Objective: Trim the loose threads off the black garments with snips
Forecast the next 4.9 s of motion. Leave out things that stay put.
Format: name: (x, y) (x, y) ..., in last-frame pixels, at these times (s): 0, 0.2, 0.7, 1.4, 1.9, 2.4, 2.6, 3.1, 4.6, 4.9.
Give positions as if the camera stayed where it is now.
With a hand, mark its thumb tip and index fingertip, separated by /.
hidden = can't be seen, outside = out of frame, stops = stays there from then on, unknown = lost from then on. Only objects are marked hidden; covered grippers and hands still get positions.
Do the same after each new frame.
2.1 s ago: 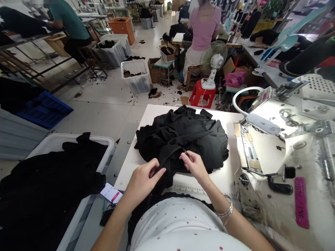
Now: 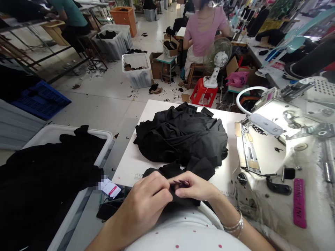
small metal thread snips: (182, 183) (188, 173) (195, 182) (184, 178) (189, 166) (180, 171) (182, 172) (183, 170) (186, 150) (171, 147)
black garment: (175, 183) (172, 187) (174, 189) (169, 183) (175, 182) (175, 187) (175, 188) (176, 187) hidden hidden
black garment: hidden hidden hidden hidden hidden hidden hidden hidden (174, 151) (163, 150)
left hand: (166, 191)/(166, 207) (165, 178)/(163, 179) (174, 178)/(179, 179) (170, 167)/(160, 165) (172, 168)/(160, 168) (174, 171)/(162, 171) stops
right hand: (174, 195)/(162, 186) (176, 186)/(167, 162) (182, 189)/(171, 170) (177, 182)/(171, 155) (194, 164)/(186, 165) (184, 171)/(185, 176) (185, 171)/(186, 177) (186, 169)/(188, 176) (179, 152)/(181, 146) (164, 150)/(168, 150)

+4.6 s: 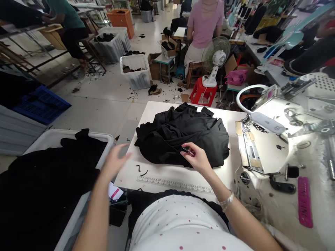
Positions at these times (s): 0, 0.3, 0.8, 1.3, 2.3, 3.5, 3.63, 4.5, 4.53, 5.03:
small metal thread snips: (187, 151) (172, 148) (229, 161) (180, 168) (203, 185) (198, 167) (191, 167) (190, 175) (190, 175) (187, 177)
black garment: (175, 152) (164, 151) (177, 167) (166, 175) (179, 191) (178, 182) (183, 183) (182, 187) stops
right hand: (181, 152)/(182, 147) (166, 152)/(169, 151) (216, 158)/(222, 167) (175, 166)/(171, 167) (190, 200)/(194, 199) (189, 168)/(180, 167) (195, 169)/(189, 171) (192, 175)/(194, 181) (193, 175)/(194, 181) (189, 177)/(191, 182)

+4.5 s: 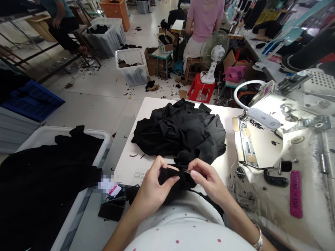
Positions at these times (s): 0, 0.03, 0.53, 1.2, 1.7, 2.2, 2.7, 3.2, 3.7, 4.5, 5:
small metal thread snips: (186, 171) (186, 171) (183, 173) (185, 157) (197, 150) (184, 136) (201, 161) (204, 171) (185, 172) (191, 170) (188, 168)
black garment: hidden hidden hidden hidden hidden (186, 149) (176, 163) (176, 172) (176, 177) (169, 176) (174, 178)
left hand: (176, 174)/(164, 174) (176, 174)/(164, 174) (175, 175)/(164, 174) (175, 194)/(168, 194) unknown
right hand: (188, 171)/(191, 177) (189, 171)/(190, 177) (185, 173)/(187, 177) (181, 163)/(181, 151) (194, 153)/(196, 155) (180, 138)/(183, 132) (190, 162)/(194, 164) (194, 170)/(201, 176) (178, 173)/(181, 177) (175, 179)/(168, 163) (190, 165)/(185, 168)

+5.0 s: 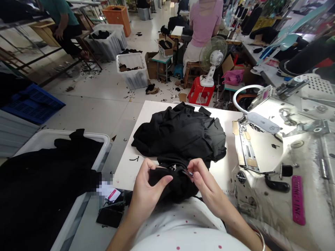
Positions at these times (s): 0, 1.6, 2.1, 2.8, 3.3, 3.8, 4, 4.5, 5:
small metal thread snips: (189, 173) (181, 177) (194, 161) (185, 159) (174, 151) (220, 168) (211, 173) (192, 189) (188, 179)
black garment: hidden hidden hidden (164, 146) (175, 167) (181, 171) (179, 174) (177, 182) (177, 177)
left hand: (167, 172)/(153, 175) (172, 178)/(157, 179) unknown
right hand: (191, 171)/(186, 174) (184, 174)/(185, 182) (197, 160)/(195, 165) (187, 162)/(183, 160) (168, 156)/(171, 151) (210, 165)/(216, 170) (202, 170)/(203, 169) (177, 199)/(183, 202) (176, 187)/(168, 170)

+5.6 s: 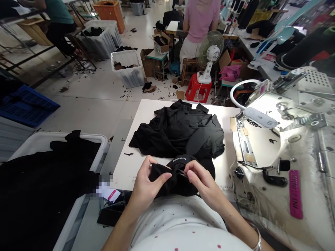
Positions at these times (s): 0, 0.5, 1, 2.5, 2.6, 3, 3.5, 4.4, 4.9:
small metal thread snips: (183, 172) (179, 175) (180, 177) (183, 150) (178, 150) (195, 168) (186, 170) (178, 173) (187, 173)
black garment: hidden hidden hidden hidden (165, 145) (166, 151) (163, 176) (167, 179) (164, 187)
right hand: (188, 170)/(186, 176) (183, 173)/(184, 181) (185, 175)/(185, 181) (178, 154)/(181, 145) (175, 154)/(177, 147) (195, 170)/(192, 171) (180, 170)/(181, 168) (169, 177)/(170, 176) (177, 184)/(169, 179)

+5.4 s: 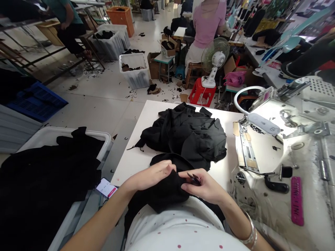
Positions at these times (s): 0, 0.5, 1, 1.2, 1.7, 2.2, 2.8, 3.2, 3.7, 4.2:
small metal thread snips: (194, 179) (181, 176) (184, 176) (180, 180) (178, 179) (179, 177) (190, 161) (206, 146) (190, 158) (188, 142)
black garment: (169, 185) (169, 175) (174, 180) (174, 181) (173, 182) (174, 183) (168, 183) (176, 167) (102, 169) (30, 186)
left hand: (175, 165)/(171, 181) (168, 175)/(156, 169) (170, 174)/(150, 178) (171, 177)/(149, 181) (173, 180)/(153, 183) (175, 183)/(158, 184) (150, 187)/(136, 190) (153, 205)/(159, 187) unknown
right hand: (181, 187)/(175, 185) (169, 183)/(163, 165) (186, 175)/(184, 177) (183, 177)/(185, 184) (182, 176)/(182, 184) (182, 175)/(182, 181) (190, 162)/(188, 164) (195, 147)/(196, 149) (183, 157)/(183, 150) (187, 142)/(187, 140)

